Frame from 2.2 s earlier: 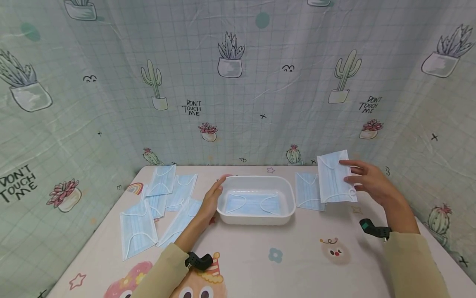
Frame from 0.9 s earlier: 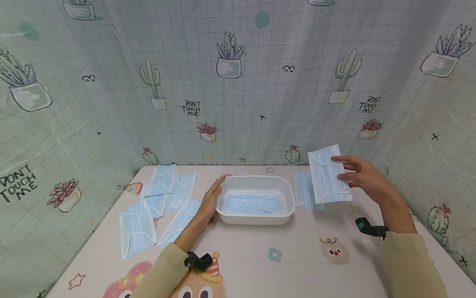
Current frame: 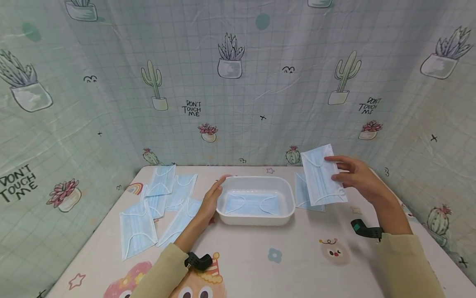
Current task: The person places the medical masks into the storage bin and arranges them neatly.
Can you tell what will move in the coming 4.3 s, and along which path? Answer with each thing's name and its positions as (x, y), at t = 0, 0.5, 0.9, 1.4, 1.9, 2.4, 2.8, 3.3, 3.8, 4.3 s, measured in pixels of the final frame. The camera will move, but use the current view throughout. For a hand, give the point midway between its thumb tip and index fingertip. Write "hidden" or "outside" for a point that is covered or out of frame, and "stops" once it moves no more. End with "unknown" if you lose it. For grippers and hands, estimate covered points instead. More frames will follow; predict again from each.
light blue medical mask: (324, 175) (320, 175) (315, 175) (300, 176) (281, 175) (269, 182) (262, 187) (255, 195) (255, 202) (254, 204)
right hand: (327, 168) (324, 167) (319, 167) (303, 168) (283, 166) (268, 172) (261, 177) (252, 187) (249, 197) (248, 196)

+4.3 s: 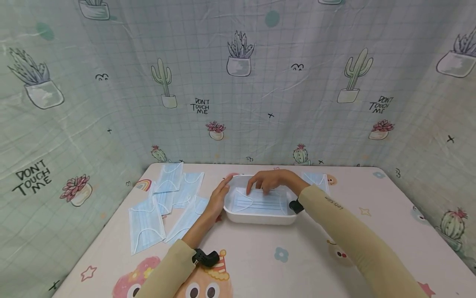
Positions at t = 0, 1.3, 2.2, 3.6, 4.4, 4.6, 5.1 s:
right hand: (255, 194) (255, 194) (256, 188) (299, 173) (323, 173) (326, 176) (326, 183)

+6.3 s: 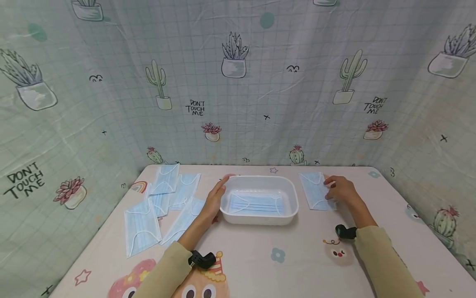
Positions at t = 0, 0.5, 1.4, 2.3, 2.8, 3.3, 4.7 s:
light blue medical mask: (318, 191) (322, 191) (324, 192) (321, 195) (320, 192) (320, 182) (314, 172)
right hand: (326, 192) (329, 187) (328, 187) (320, 191) (321, 187) (322, 178) (316, 167)

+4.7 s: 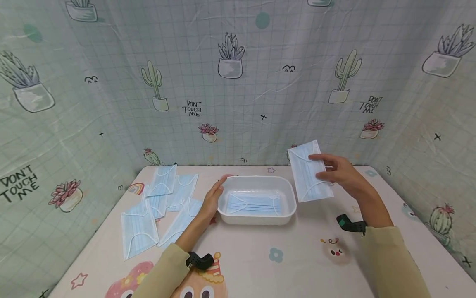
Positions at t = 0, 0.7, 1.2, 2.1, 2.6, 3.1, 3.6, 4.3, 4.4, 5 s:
light blue medical mask: (310, 171) (306, 173) (301, 174) (288, 175) (280, 174) (271, 174) (262, 184) (258, 198) (257, 200) (255, 202)
right hand: (312, 166) (306, 167) (302, 169) (290, 168) (282, 166) (271, 167) (260, 177) (253, 193) (251, 195) (251, 190)

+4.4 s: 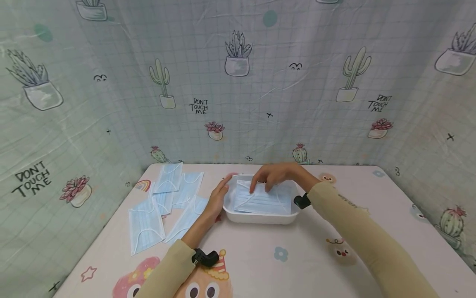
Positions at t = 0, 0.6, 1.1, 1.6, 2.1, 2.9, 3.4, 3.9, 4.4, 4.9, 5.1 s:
right hand: (257, 193) (256, 188) (256, 190) (255, 190) (255, 190) (263, 181) (278, 174) (292, 170) (293, 168) (284, 172) (284, 174)

